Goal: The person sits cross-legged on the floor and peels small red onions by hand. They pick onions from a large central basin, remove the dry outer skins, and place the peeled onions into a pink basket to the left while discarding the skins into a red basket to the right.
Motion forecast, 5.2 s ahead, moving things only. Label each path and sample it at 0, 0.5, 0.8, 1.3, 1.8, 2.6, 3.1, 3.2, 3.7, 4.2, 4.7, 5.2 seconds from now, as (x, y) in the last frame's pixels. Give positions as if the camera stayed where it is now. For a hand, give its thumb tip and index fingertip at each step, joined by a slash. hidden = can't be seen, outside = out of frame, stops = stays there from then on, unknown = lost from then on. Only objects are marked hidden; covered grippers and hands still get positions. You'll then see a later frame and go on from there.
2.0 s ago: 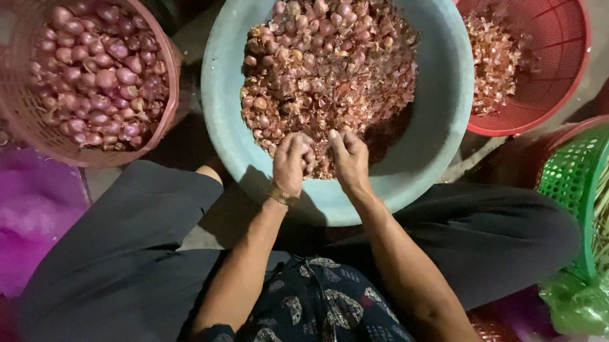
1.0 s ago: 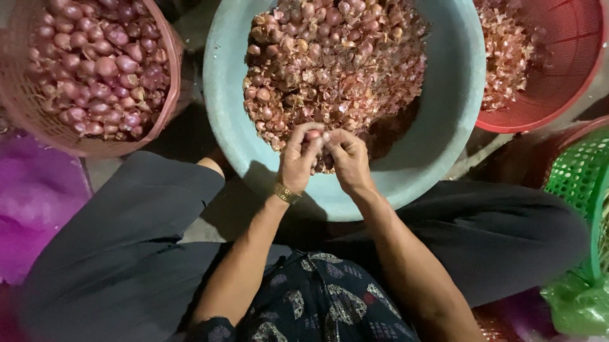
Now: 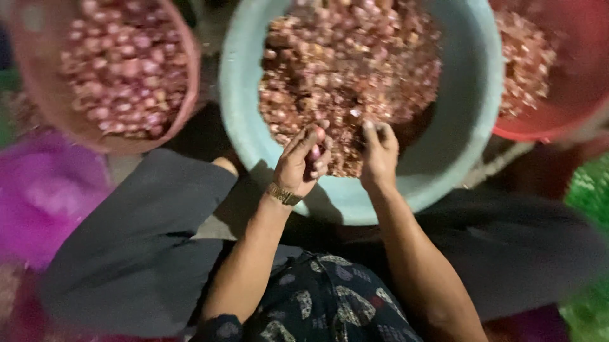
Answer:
handful of small red onions: (317, 145) (227, 118) (199, 13) hidden hidden hidden hidden hidden hidden hidden hidden hidden
left hand: (316, 125)/(318, 133) (209, 101)/(213, 100) (183, 15)/(195, 23) (317, 156)/(316, 157) (307, 152)/(304, 153) (326, 120)/(336, 128) (332, 130)/(338, 118) (332, 129)/(337, 119) (329, 131)/(336, 139) (321, 122)/(333, 129) (357, 147)/(355, 143) (343, 130)/(350, 146)
right hand: (370, 123)/(367, 128) (347, 130)/(348, 136) (349, 134)/(350, 133) (343, 152)/(343, 145) (342, 156)/(345, 155) (323, 140)/(320, 140) (338, 129)/(327, 128) (337, 128)/(327, 132) (339, 126)/(335, 130) (353, 128)/(345, 136) (373, 124)/(360, 107) (379, 122)/(365, 114)

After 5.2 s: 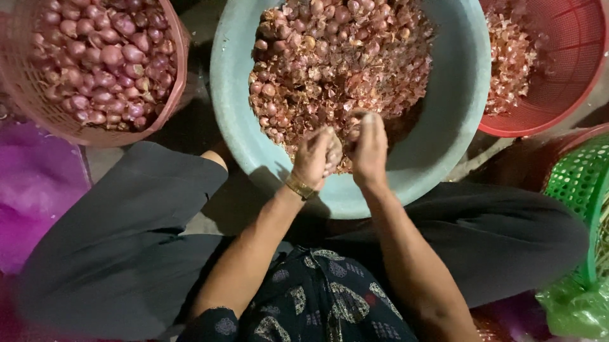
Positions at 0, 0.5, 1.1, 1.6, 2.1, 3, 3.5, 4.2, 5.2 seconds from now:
handful of small red onions: hidden hidden (335, 142) (317, 151) (331, 149) hidden hidden hidden hidden
small red onion: hidden hidden hidden hidden hidden hidden hidden (335, 125) (319, 128)
left hand: (332, 126)/(340, 143) (337, 129)/(340, 137) (330, 125)/(344, 116) (319, 125)/(326, 113) (326, 125)/(333, 136) (328, 129)/(323, 124) (334, 127)/(341, 125) (329, 144)/(323, 140) (321, 137)/(321, 119)
right hand: (368, 118)/(354, 109) (348, 127)/(340, 113) (352, 126)/(345, 121) (363, 120)/(354, 117) (326, 137)/(325, 127) (355, 120)/(347, 124) (360, 119)/(353, 137) (346, 112)/(346, 129) (320, 125)/(310, 135)

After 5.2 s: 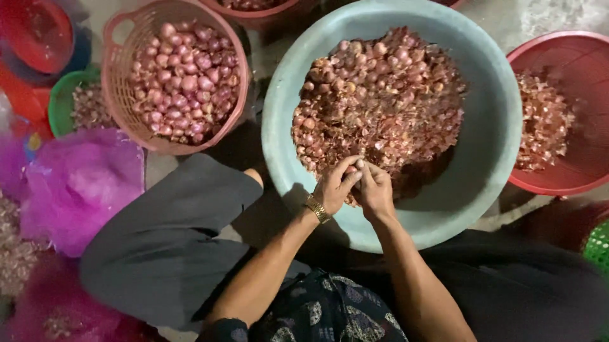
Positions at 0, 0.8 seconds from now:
left hand: (360, 174)/(361, 158) (290, 128)/(284, 112)
right hand: (360, 163)/(349, 171) (377, 188)/(377, 185)

